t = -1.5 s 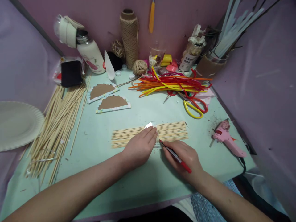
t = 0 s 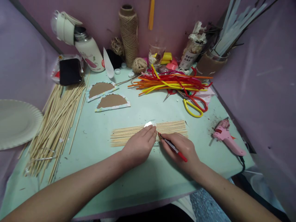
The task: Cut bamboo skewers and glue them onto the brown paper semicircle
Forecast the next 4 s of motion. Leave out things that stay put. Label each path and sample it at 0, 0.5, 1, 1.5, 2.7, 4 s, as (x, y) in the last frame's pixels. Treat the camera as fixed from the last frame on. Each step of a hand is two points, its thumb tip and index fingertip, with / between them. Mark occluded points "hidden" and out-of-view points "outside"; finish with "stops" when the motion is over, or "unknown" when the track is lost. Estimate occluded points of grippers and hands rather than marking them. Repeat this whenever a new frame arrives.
red and white marker pen: (173, 147) (186, 167) (189, 166) (190, 166) (162, 101) (164, 105)
clear plastic protractor: (149, 125) (150, 125) (143, 114) (135, 104) (132, 102) (132, 102)
left hand: (152, 140)/(157, 132) (153, 140)/(157, 132) (138, 121)/(142, 113) (133, 106)/(136, 101) (129, 127)/(129, 124) (127, 125)/(128, 125)
right hand: (164, 142)/(160, 137) (174, 157)/(170, 150) (176, 154)/(172, 147) (177, 155)/(174, 146) (167, 105)/(166, 102) (187, 94)/(189, 89)

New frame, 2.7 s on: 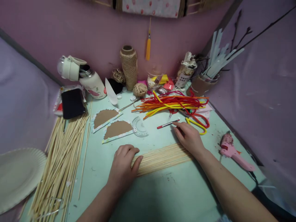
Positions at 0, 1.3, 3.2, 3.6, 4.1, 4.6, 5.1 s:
green and black pruning shears: hidden hidden (182, 88) (203, 86) (154, 142) (166, 147) (203, 123)
bunch of red, orange and yellow pipe cleaners: (170, 103) (170, 103) (169, 94) (177, 105) stops
left hand: (139, 156)/(139, 152) (139, 156)/(139, 154) (138, 155)/(139, 154) (138, 156)/(139, 154) (156, 162)/(154, 149) (161, 154)/(162, 156) (165, 172)/(164, 172)
right hand: (174, 128)/(171, 124) (190, 114)/(190, 109) (182, 85)/(181, 80) (210, 77)/(204, 77) (179, 163)/(176, 165) (174, 170)/(166, 167) (200, 134)/(191, 131)

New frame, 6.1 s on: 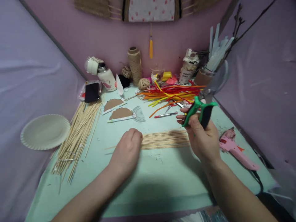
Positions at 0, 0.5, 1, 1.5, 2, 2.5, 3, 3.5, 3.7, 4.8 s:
green and black pruning shears: (203, 104) (154, 132) (151, 130) (147, 135) (155, 132) (157, 133) (155, 143) (157, 146) (157, 145) (161, 122)
bamboo skewer: (142, 139) (125, 120) (128, 122) (140, 126) (126, 117) (144, 107) (147, 125) (151, 132) (150, 132) (146, 121)
left hand: (139, 138)/(142, 141) (121, 125)/(127, 120) (122, 127)/(128, 123) (140, 132)/(144, 133) (124, 123)/(130, 127) (142, 108)/(144, 116) (146, 126)/(148, 134) (152, 135)/(152, 142) (150, 135)/(152, 143) (155, 128)/(158, 127)
right hand: (191, 117)/(186, 115) (155, 144)/(151, 138) (157, 137)/(155, 147) (153, 141)/(152, 150) (155, 150)/(154, 152) (154, 153)/(151, 141) (153, 165)/(149, 156) (155, 166)/(152, 157) (156, 165)/(152, 156) (182, 147)/(159, 124)

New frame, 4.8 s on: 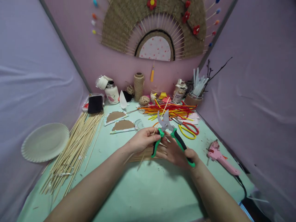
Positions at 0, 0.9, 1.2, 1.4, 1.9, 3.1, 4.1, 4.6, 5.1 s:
green and black pruning shears: (167, 131) (161, 144) (159, 145) (158, 146) (159, 148) (160, 151) (158, 149) stops
bamboo skewer: (155, 131) (148, 126) (150, 129) (150, 131) (153, 136) (154, 138) (153, 141) stops
left hand: (164, 135)/(164, 136) (149, 128)/(148, 128) (149, 129)/(150, 132) (149, 131)/(151, 133) (149, 136)/(152, 142) (150, 138)/(154, 141) (150, 140)/(152, 143) (148, 141)/(151, 144) (147, 141)/(151, 144)
right hand: (187, 150)/(165, 134) (167, 168)/(154, 151) (165, 170)/(154, 151) (164, 171)/(154, 149) (163, 175)/(154, 155) (162, 174)/(155, 160) (161, 170)/(160, 165) (158, 166)/(158, 163) (158, 167)/(156, 160)

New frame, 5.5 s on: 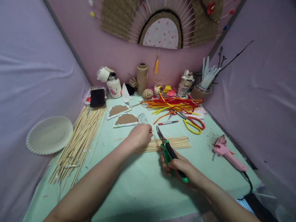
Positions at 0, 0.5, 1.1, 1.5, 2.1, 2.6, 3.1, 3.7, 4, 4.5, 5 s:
green and black pruning shears: (165, 143) (195, 125) (194, 127) (195, 128) (172, 146) (170, 145) (169, 145) (169, 145) (169, 145) (166, 147) (164, 147)
bamboo skewer: hidden hidden (158, 139) (158, 135) (153, 120) (159, 129) (159, 131) (159, 132) (159, 132) (159, 135) (156, 137)
left hand: (150, 133)/(150, 136) (151, 135)/(152, 139) (154, 137)/(154, 141) (153, 133)/(154, 135) (149, 123)/(156, 120) (154, 131)/(162, 130) (154, 133)/(162, 133) (154, 133)/(163, 133) (154, 134)/(162, 134) (153, 136)/(157, 139) (153, 137)/(152, 142)
right hand: (169, 165)/(163, 154) (194, 139)/(185, 122) (195, 144)/(186, 125) (197, 145)/(188, 124) (177, 173)/(165, 155) (174, 170)/(164, 151) (174, 169)/(163, 150) (173, 169)/(164, 153) (172, 169)/(165, 156) (168, 166)/(164, 155) (166, 168)/(161, 156)

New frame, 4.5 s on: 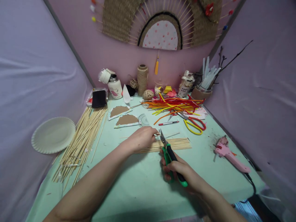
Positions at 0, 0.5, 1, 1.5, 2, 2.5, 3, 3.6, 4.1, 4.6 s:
green and black pruning shears: (166, 147) (164, 147) (164, 148) (174, 141) (193, 123) (193, 124) (191, 130) (170, 148) stops
bamboo skewer: hidden hidden hidden hidden hidden (160, 140) (156, 125) (158, 127) (161, 132) (161, 132)
left hand: (153, 136)/(157, 139) (154, 138)/(152, 142) (153, 138)/(152, 143) (152, 138)/(152, 141) (153, 133)/(153, 138) (156, 137)/(155, 142) (154, 127)/(153, 130) (157, 129)/(160, 130) (160, 133)/(161, 137) (160, 134)/(160, 139)
right hand: (167, 166)/(163, 155) (166, 168)/(161, 156) (165, 169)/(160, 156) (176, 164)/(168, 146) (190, 140)/(188, 123) (190, 141)/(183, 123) (192, 151)/(181, 130) (176, 172)/(164, 156) (173, 170)/(163, 155) (173, 170)/(164, 155)

